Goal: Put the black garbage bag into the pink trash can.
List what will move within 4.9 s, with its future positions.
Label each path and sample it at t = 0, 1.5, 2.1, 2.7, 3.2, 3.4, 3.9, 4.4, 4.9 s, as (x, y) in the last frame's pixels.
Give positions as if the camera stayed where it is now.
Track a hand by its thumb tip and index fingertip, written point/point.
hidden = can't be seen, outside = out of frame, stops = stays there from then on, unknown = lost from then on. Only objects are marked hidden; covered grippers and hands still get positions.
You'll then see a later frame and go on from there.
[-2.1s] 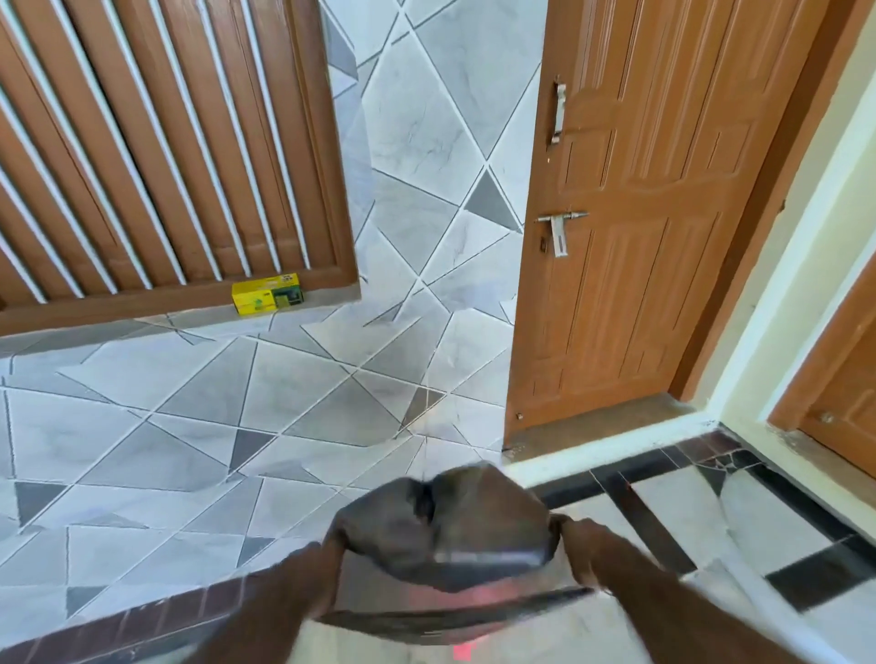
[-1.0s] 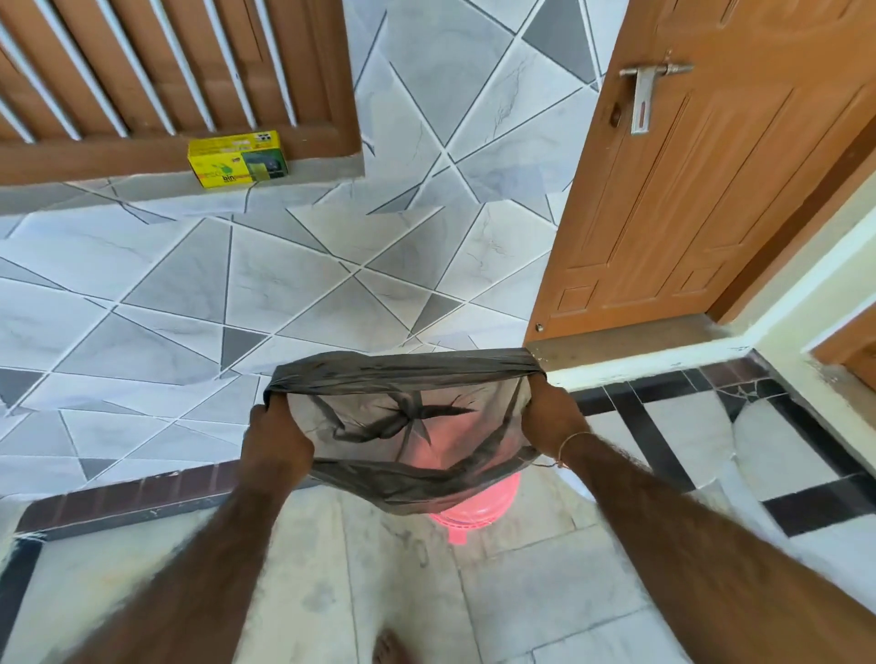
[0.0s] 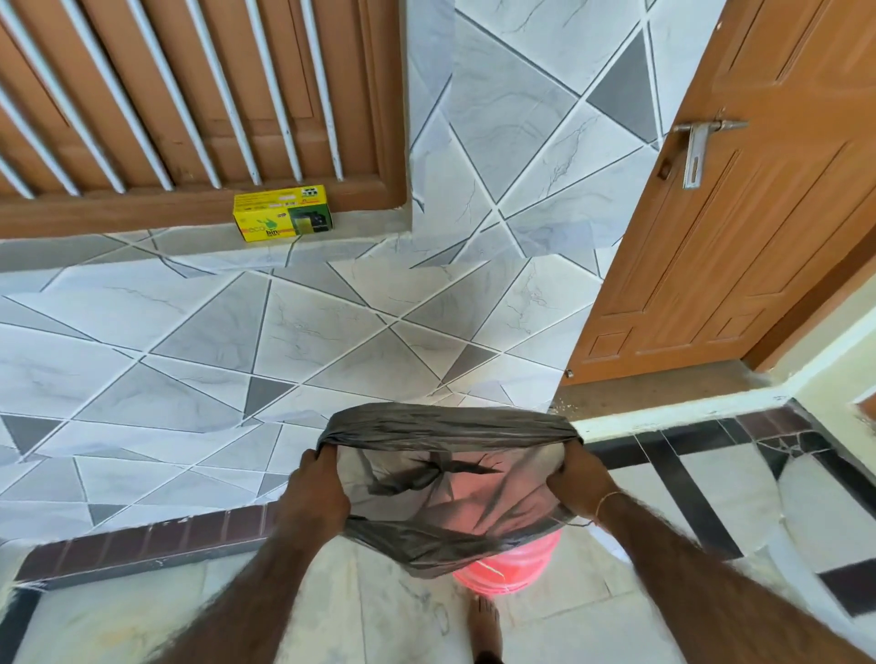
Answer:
black garbage bag: (446, 482) (494, 517) (483, 492) (494, 520) (494, 542) (495, 534) (495, 523) (498, 516) (499, 512)
left hand: (329, 495)/(333, 445) (432, 524)/(438, 491) (446, 500)/(448, 483) (449, 529)/(447, 501) (446, 558)/(435, 533) (441, 536)/(435, 515) (444, 512)/(445, 501) (464, 472)/(458, 483) (477, 467)/(475, 466)
right hand: (555, 477)/(559, 444) (549, 529)/(563, 509) (515, 504)/(525, 491) (550, 555)/(555, 531) (560, 595)/(570, 569) (556, 573)/(570, 552) (551, 517)/(561, 518) (536, 489)/(543, 500) (528, 475)/(528, 483)

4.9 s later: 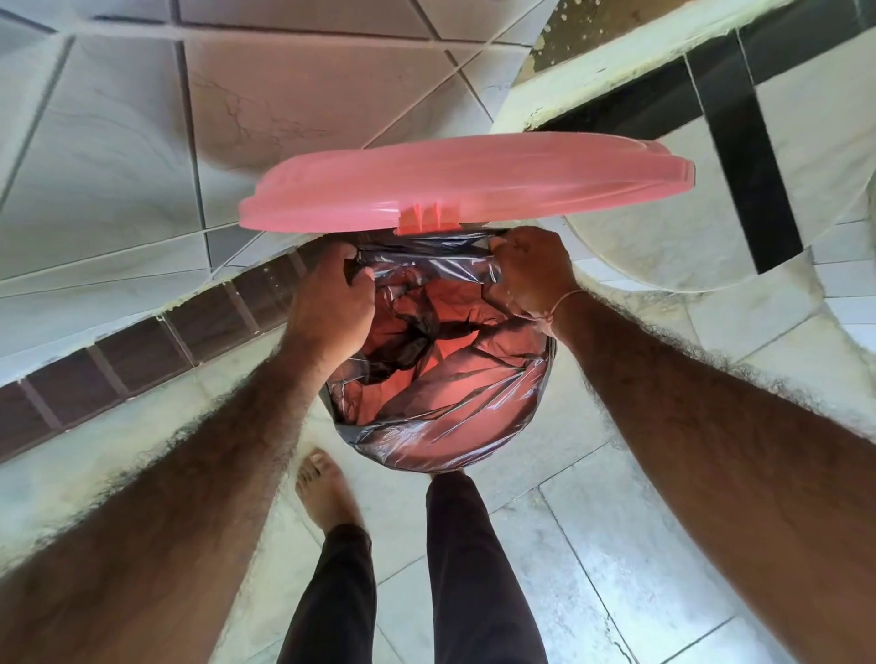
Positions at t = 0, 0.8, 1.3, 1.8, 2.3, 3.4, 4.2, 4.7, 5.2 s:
left hand: (366, 266)/(361, 258) (329, 279)/(333, 308) (309, 369)/(329, 358) (334, 413)/(344, 401) (332, 426)/(333, 423) (321, 394)/(318, 368) (322, 390)/(320, 367) (321, 389)/(313, 366) (341, 414)/(329, 419)
right hand: (493, 248)/(492, 263) (521, 264)/(529, 280) (554, 324)/(542, 350) (547, 379)/(534, 380) (528, 409)/(525, 401) (400, 345)/(399, 317) (432, 329)/(442, 319) (433, 359)/(428, 355) (543, 380)/(547, 391)

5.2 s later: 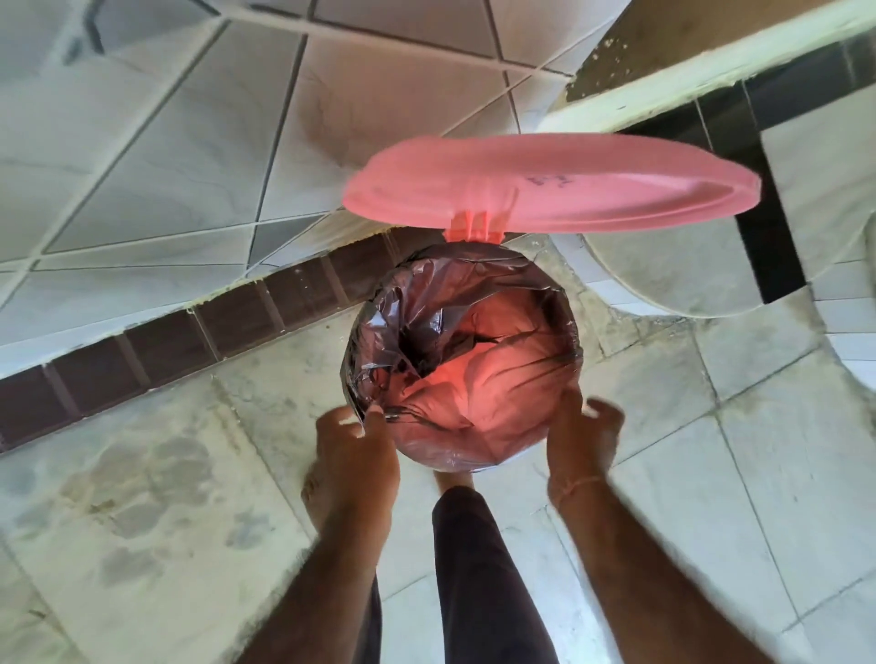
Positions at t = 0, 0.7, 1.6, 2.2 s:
left hand: (375, 404)/(360, 411) (365, 406)/(382, 411) (349, 426)/(371, 427) (343, 414)/(350, 409)
right hand: (569, 383)/(570, 396) (434, 317)/(427, 301) (579, 434)/(524, 438) (602, 407)/(557, 418)

